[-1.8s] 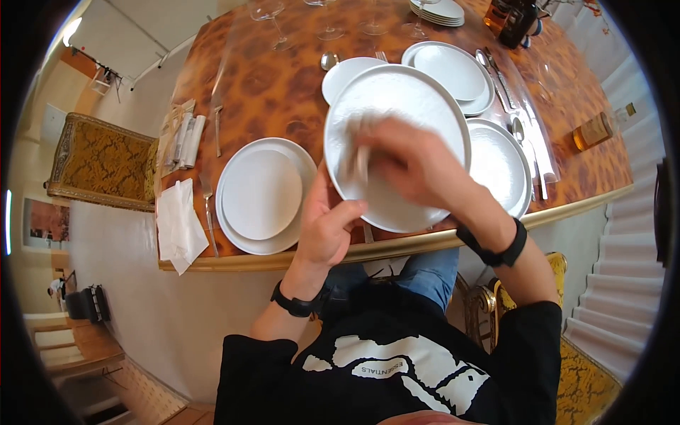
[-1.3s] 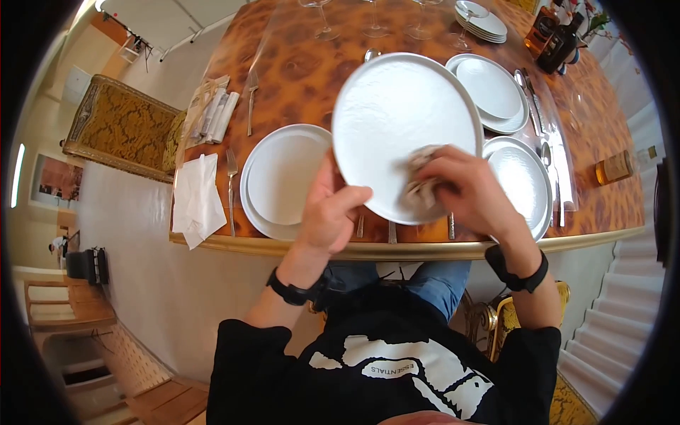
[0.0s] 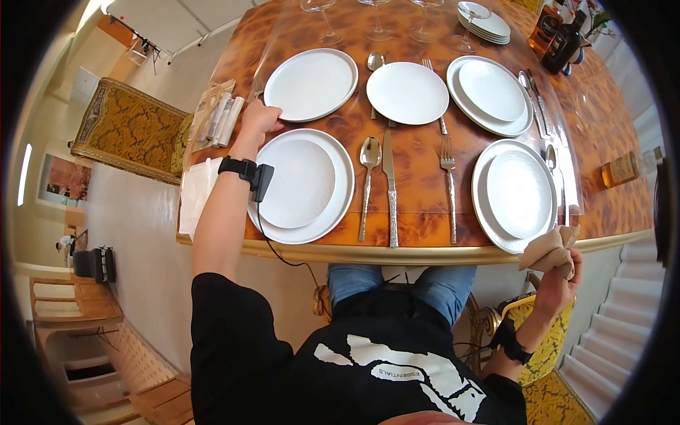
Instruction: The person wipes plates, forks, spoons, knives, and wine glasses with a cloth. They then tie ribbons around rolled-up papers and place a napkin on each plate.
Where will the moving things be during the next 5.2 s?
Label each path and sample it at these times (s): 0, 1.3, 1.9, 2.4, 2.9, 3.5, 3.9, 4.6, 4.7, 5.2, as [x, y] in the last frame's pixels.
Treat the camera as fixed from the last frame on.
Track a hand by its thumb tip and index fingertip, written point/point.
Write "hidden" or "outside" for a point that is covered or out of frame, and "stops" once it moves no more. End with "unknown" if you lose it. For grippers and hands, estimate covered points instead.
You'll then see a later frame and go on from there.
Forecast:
small white plate: [407, 92] [298, 80] [308, 80] stops
beige cloth: [550, 251] [544, 255] [544, 265] [537, 250] [527, 242] [449, 199] [460, 183] [397, 223] [390, 234] [387, 244]
silver fork: [236, 195] [236, 195] [236, 195] [236, 195] [218, 194] [432, 225] [433, 226] [384, 204] [377, 213] [350, 203]
left hand: [282, 109]/[279, 108] [269, 95]/[270, 95] [279, 95]/[280, 97] [223, 188]/[219, 191] [223, 201]/[227, 202] [429, 234]/[430, 244] [425, 255]/[427, 267] [370, 208]/[394, 185] [355, 211]/[376, 191] [358, 211]/[367, 197]
right hand: [562, 262]/[569, 250] [557, 264]/[561, 253] [558, 276]/[563, 263] [556, 265]/[558, 244] [542, 260]/[548, 239] [450, 210]/[453, 198] [466, 192]/[472, 185] [395, 232]/[402, 221] [396, 243]/[402, 231] [388, 250]/[393, 242]

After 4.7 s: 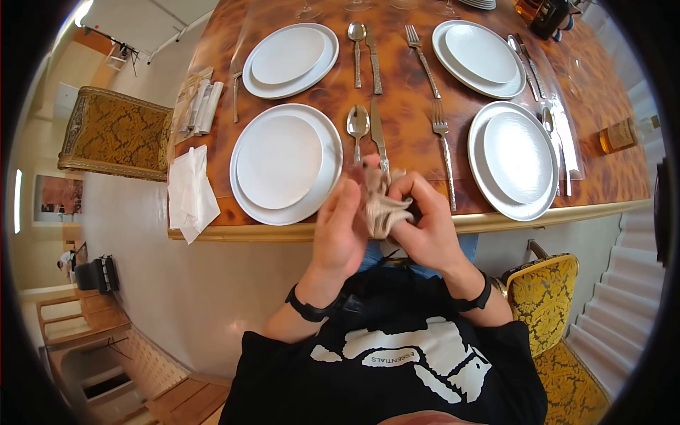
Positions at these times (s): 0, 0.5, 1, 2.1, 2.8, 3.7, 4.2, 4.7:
beige cloth: [385, 204] [383, 215] [429, 214] [459, 225] [449, 167] [454, 170] [408, 190] [398, 206]
silver fork: [368, 181] [343, 172] [217, 173] [227, 177] stops
silver spoon: [357, 136] [357, 136] [357, 136] [360, 153] [428, 182] [430, 201] [394, 175] [375, 167]
left hand: [344, 181]/[366, 159] [347, 182]/[357, 166] [215, 173]/[216, 172] [363, 186]/[351, 190] [404, 229]/[403, 219] [408, 243]/[416, 220] [376, 188]/[389, 167] [361, 164]/[367, 161]
right hand: [392, 213]/[397, 199] [384, 222]/[388, 212] [433, 220]/[439, 216] [461, 229]/[469, 226] [453, 169]/[464, 151] [455, 176]/[461, 146] [409, 192]/[403, 152] [404, 211]/[399, 185]

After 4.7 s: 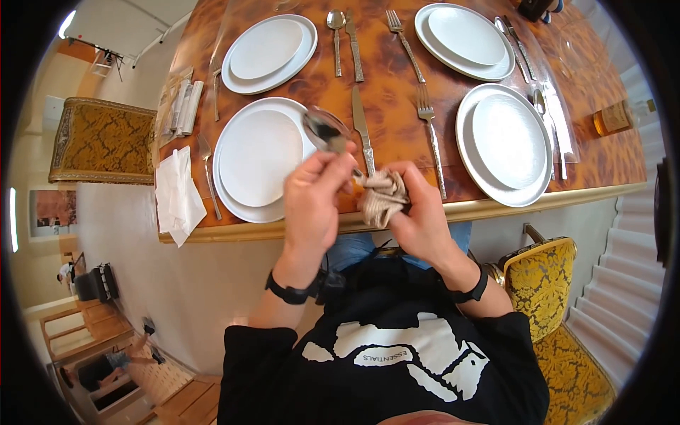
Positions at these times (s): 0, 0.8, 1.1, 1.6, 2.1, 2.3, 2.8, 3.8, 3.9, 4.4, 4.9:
beige cloth: [382, 198] [436, 207] [448, 205] [459, 205] [465, 136] [410, 156] [434, 136] [432, 213] [446, 210] [449, 214] [475, 213]
silver spoon: [348, 159] [339, 142] [342, 140] stops
silver table knife: [363, 133] [363, 133] [363, 133] [372, 145] [427, 146] [423, 150] [429, 171] [365, 137] [372, 140] [369, 150] [372, 139]
left hand: [340, 155]/[346, 152] [339, 127]/[331, 118] [351, 138]/[339, 133] [379, 190]/[365, 180] [390, 202]/[395, 194] [399, 217]/[404, 206] [400, 228]/[409, 214] [364, 141]/[365, 137] [375, 144]/[368, 138] [373, 155]/[362, 145] [436, 145]/[419, 146]
right hand: [389, 202]/[382, 175] [437, 211]/[434, 190] [449, 209]/[446, 187] [455, 207]/[458, 187] [472, 152]/[475, 121] [422, 177]/[424, 146] [448, 153]/[453, 136] [441, 230]/[443, 217] [453, 225]/[459, 214] [456, 230]/[463, 220] [477, 229]/[488, 219]

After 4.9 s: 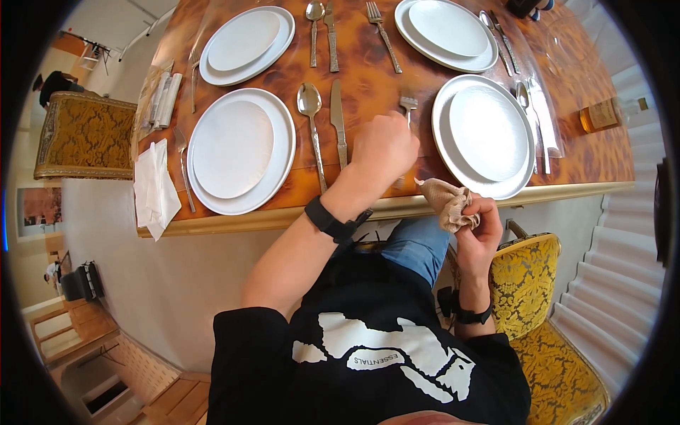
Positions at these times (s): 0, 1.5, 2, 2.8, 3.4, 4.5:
beige cloth: [450, 205] [404, 185] [479, 213] [542, 153] [549, 197] [472, 135]
silver fork: [407, 119] [413, 166] [405, 142] [411, 140] [412, 123] [412, 123]
silver spoon: [527, 114] [527, 114] [527, 114] [531, 117] [551, 128] [402, 205]
left hand: [411, 136]/[393, 137] [381, 176]/[390, 174] [403, 128]/[399, 132] [415, 128]/[401, 127] [436, 202]/[428, 183] [409, 203]/[418, 205]
right hand: [454, 221]/[465, 212] [399, 205]/[418, 195] [479, 227]/[488, 203] [542, 160]/[548, 151] [539, 202]/[551, 188] [463, 145]/[478, 124]

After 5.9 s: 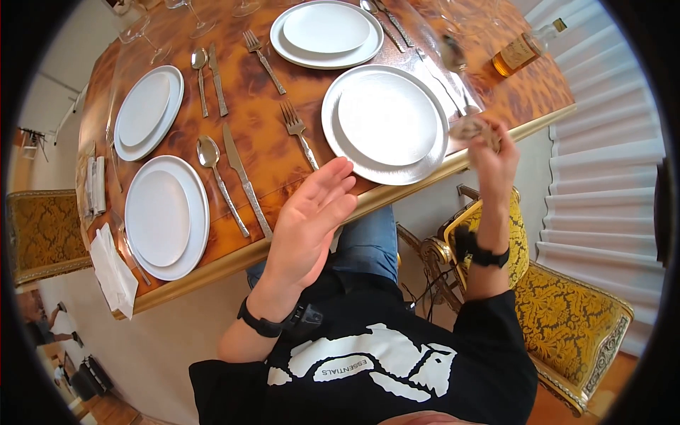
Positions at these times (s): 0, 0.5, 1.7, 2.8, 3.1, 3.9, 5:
beige cloth: [475, 131] [459, 114] [487, 135] [292, 150] [298, 155] [281, 208] [476, 118]
silver spoon: [461, 83] [435, 88] stops
silver table knife: [440, 81] [440, 81] [465, 66] [280, 189] [283, 194] [234, 185] [453, 84]
left hand: [345, 195]/[344, 162] [325, 209]/[328, 189] [326, 210]/[335, 185] [288, 234]/[305, 236] [290, 234]/[305, 229] [258, 209]/[267, 182] [292, 222]/[298, 189]
right hand: [473, 136]/[470, 120] [460, 118]/[457, 108] [485, 140]/[481, 124] [291, 152]/[298, 117] [303, 152]/[313, 118] [278, 212]/[279, 196] [478, 120]/[476, 118]

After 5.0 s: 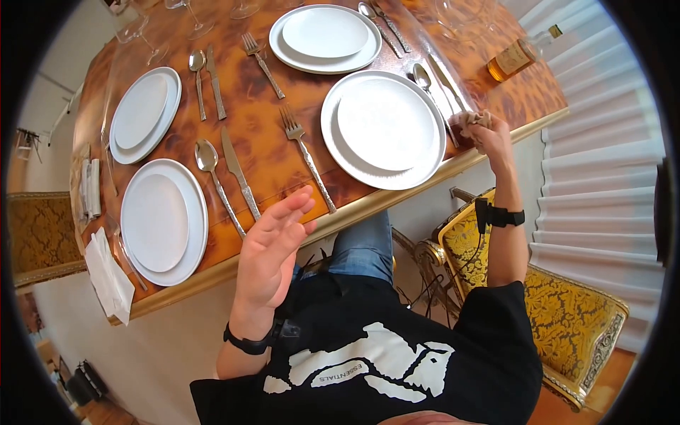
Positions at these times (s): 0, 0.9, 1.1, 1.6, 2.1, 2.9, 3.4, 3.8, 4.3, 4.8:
beige cloth: [472, 123] [483, 104] [453, 146] [391, 189] [380, 210] [318, 169] [295, 191] [313, 168] [276, 230] [383, 233]
silver fork: [262, 65] [262, 65] [262, 65] [259, 67] [247, 58] [290, 217] [295, 251] [224, 219] [238, 199] [223, 97]
left hand: [296, 228]/[301, 194] [237, 138]/[240, 123] [247, 84]/[242, 93] [265, 73]/[256, 84] [255, 68]/[252, 80] [299, 244]/[296, 226] [299, 253]/[302, 238] [241, 229]/[246, 213] [239, 204]/[251, 194] [216, 73]/[224, 83]
right hand: [474, 125]/[471, 123] [518, 104]/[486, 83] [486, 116]/[455, 89] [437, 204]/[409, 129] [419, 225]/[395, 136] [339, 155]/[339, 129] [297, 194]/[306, 180] [338, 147]/[315, 125] [273, 223]/[271, 204] [385, 217]/[385, 186]

